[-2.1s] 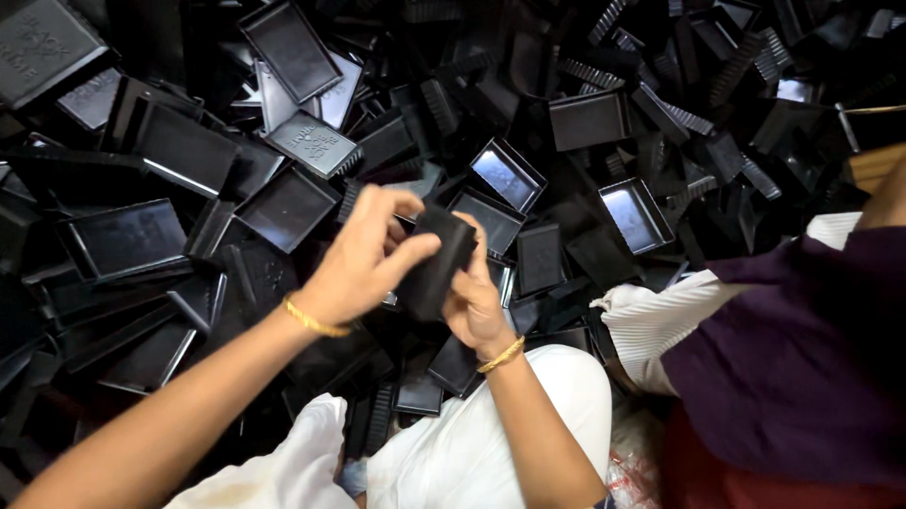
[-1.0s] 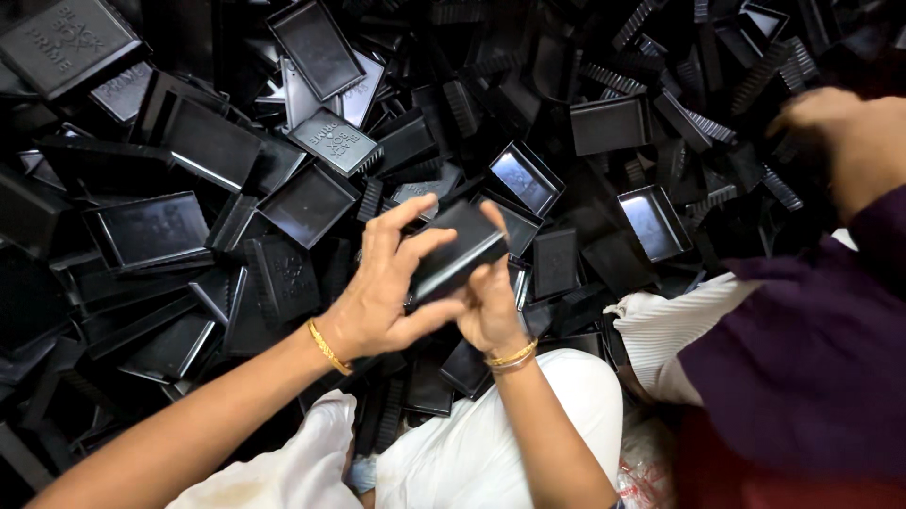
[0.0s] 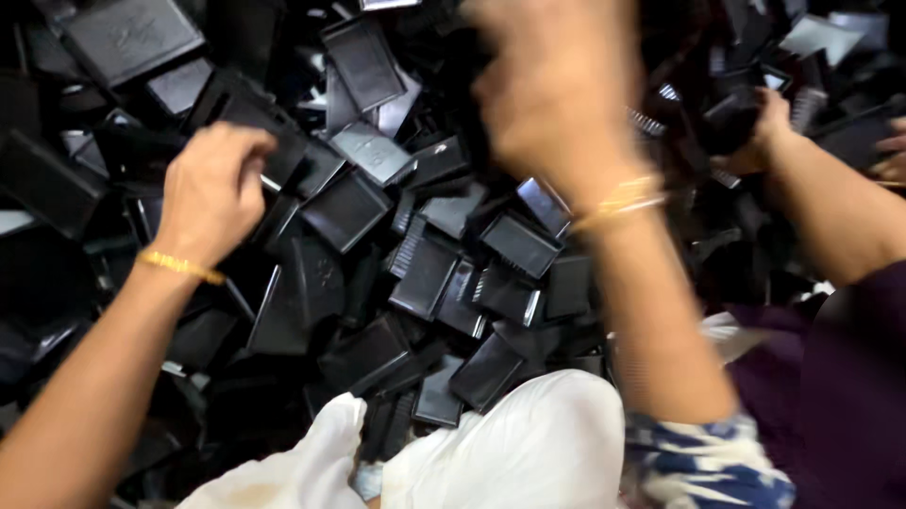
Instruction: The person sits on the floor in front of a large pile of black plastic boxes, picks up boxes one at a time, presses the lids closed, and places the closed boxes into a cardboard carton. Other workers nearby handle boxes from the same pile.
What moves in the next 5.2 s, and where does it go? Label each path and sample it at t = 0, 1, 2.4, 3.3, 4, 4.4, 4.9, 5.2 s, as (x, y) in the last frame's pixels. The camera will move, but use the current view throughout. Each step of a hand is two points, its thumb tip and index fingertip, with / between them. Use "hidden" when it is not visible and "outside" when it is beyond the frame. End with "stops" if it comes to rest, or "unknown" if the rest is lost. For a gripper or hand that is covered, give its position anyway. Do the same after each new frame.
black plastic box: hidden (447, 252) (456, 271) hidden hidden hidden hidden hidden
black plastic box: hidden hidden hidden hidden (463, 211) (476, 204) (498, 261) (453, 300)
left hand: (259, 156)/(267, 144) (374, 104)/(352, 84) (448, 323)/(464, 266) (411, 149)/(408, 119) (405, 193)/(396, 110) (395, 134)/(388, 86) (340, 136)/(333, 111) (456, 252)/(458, 202)
right hand: (528, 71)/outside (445, 297)/(477, 253) (460, 321)/(499, 242) (770, 50)/(812, 16) (455, 279)/(461, 223) (481, 243)/(493, 192) (516, 281)/(504, 229) (459, 326)/(473, 237)

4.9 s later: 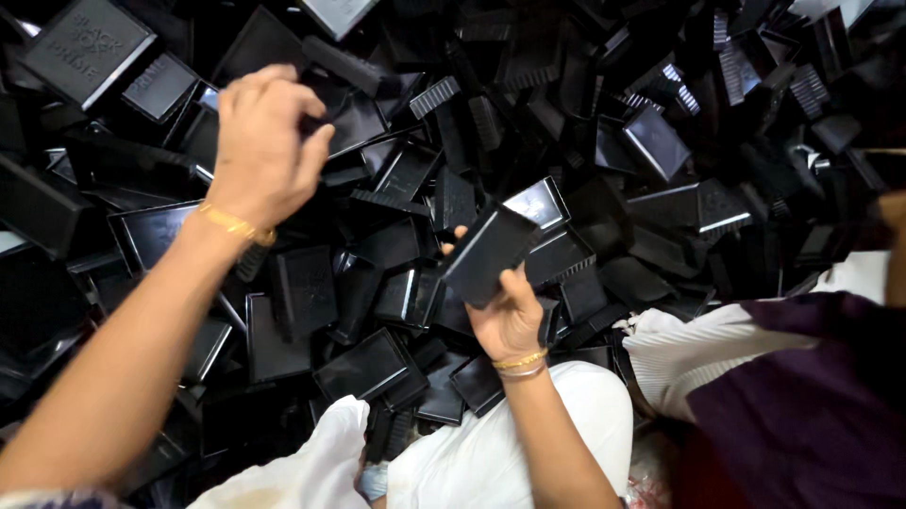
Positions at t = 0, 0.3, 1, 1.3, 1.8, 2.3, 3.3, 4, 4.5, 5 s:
black plastic box: (488, 254) (443, 297) (478, 271) (456, 272) (477, 258) (469, 259) (454, 276) (471, 261) hidden hidden
left hand: (319, 136)/(309, 112) (442, 249)/(441, 198) (438, 287)/(436, 234) (462, 316)/(465, 258) (434, 298)/(440, 245) (420, 279)/(417, 228) (445, 322)/(443, 233) (428, 301)/(436, 248) (262, 51)/(250, 24) (251, 69)/(227, 57)
right hand: (506, 275)/(495, 222) (451, 324)/(462, 232) (512, 281)/(506, 220) (489, 302)/(495, 231) (507, 274)/(511, 218) (484, 273)/(512, 244) (440, 330)/(471, 246) (503, 264)/(506, 218) (680, 72)/(703, 75) (328, 117)/(350, 89)

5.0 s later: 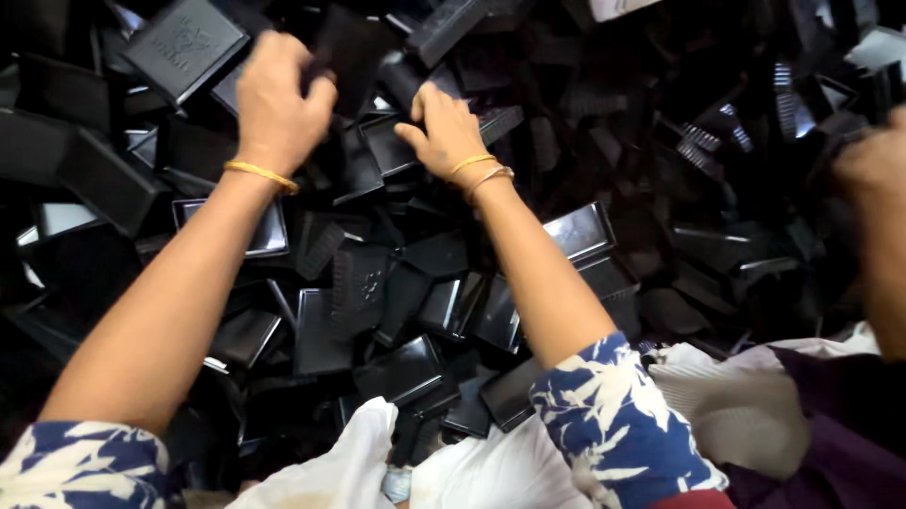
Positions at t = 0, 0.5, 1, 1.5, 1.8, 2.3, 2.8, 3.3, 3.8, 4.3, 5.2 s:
black plastic box: (403, 85) (438, 187) (512, 282) (505, 292) (510, 285) (528, 280) hidden hidden hidden hidden hidden
black plastic box: hidden (428, 113) (428, 113) (428, 113) (428, 113) (428, 113) (428, 113) (386, 122) (476, 303) (515, 324) (515, 318)
left hand: (327, 76)/(308, 63) (445, 229)/(411, 195) (505, 327)/(505, 257) (506, 334)/(521, 261) (510, 345)/(525, 270) (456, 286)/(464, 240) (357, 116)/(370, 98) (341, 95)/(348, 70) (456, 272)/(466, 265) (514, 382)/(514, 314) (512, 374)/(526, 307)
right hand: (391, 127)/(415, 102) (468, 188)/(449, 175) (533, 326)/(550, 247) (500, 343)/(545, 256) (503, 332)/(557, 247) (565, 302)/(590, 266) (459, 81)/(499, 6) (381, 139)/(410, 81) (520, 249)/(505, 252) (570, 287)/(527, 266) (595, 336)/(546, 285)

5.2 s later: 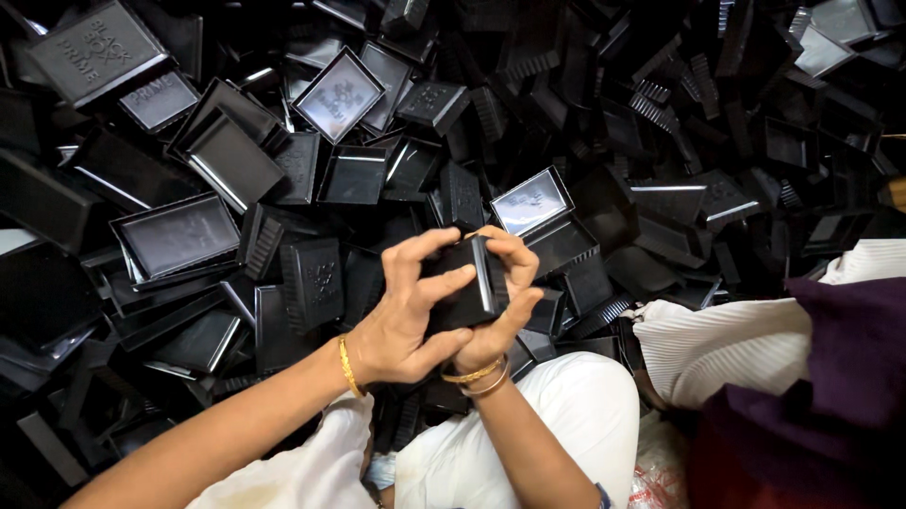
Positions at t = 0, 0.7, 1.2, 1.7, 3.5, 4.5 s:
black plastic box: (432, 106) (432, 106) (422, 99) (469, 196) hidden hidden
left hand: (471, 338)/(472, 267) (341, 70)/(337, 27) (390, 125)/(371, 81) (404, 122)/(403, 44) (404, 96)/(404, 56) (412, 154)/(412, 114)

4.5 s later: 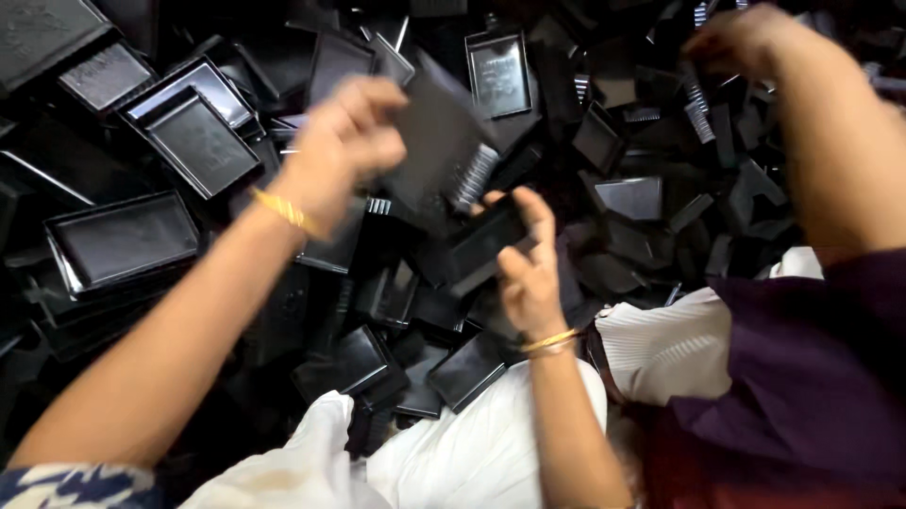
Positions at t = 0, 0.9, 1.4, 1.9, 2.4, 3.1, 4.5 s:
black plastic box: (481, 243) (453, 243) (459, 260) (480, 250) hidden hidden hidden
black plastic box: (403, 136) (403, 136) (403, 136) (403, 136) (403, 136) (411, 141) (471, 247)
left hand: (387, 156)/(387, 115) (455, 289)/(451, 208) (459, 327)/(476, 244) (428, 274)/(433, 224) (390, 79)/(398, 18) (396, 134)/(411, 84) (468, 307)/(470, 237)
right hand: (504, 255)/(517, 192) (472, 287)/(507, 205) (475, 314)/(511, 211) (504, 258)/(516, 215) unknown

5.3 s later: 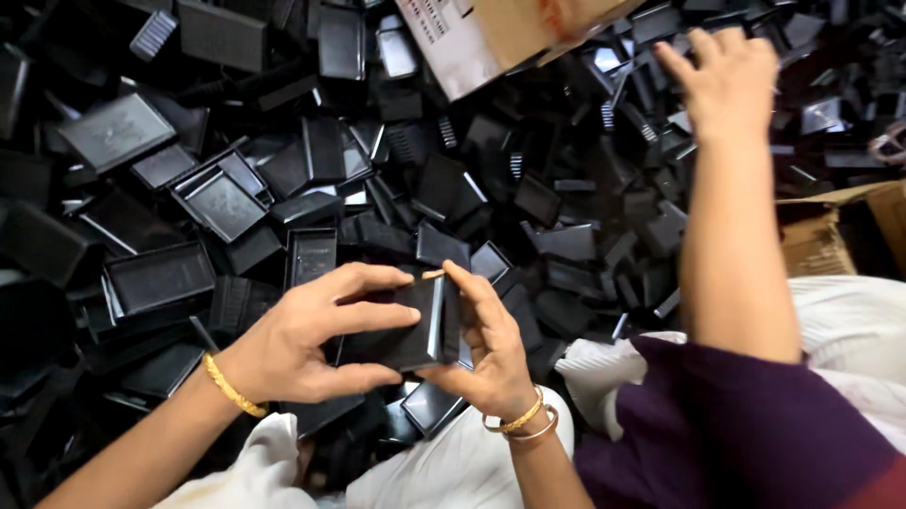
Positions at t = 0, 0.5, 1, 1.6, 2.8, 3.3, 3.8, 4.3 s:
black plastic box: (403, 322) (446, 329) (501, 283) (473, 271) (418, 278) (444, 268) (445, 277) hidden
left hand: (387, 379)/(408, 311) (440, 389)/(457, 326) (463, 309)/(469, 246) (468, 303)/(441, 250) (424, 321)/(430, 253) (430, 329)/(423, 241) (412, 293)/(411, 249) (322, 178)/(319, 169)
right hand: (419, 371)/(449, 264) (453, 375)/(500, 270) (514, 302)/(526, 252) (467, 316)/(560, 263) (419, 344)/(463, 254) (461, 295)/(486, 240) (460, 296)/(482, 267) (542, 77)/(552, 47)

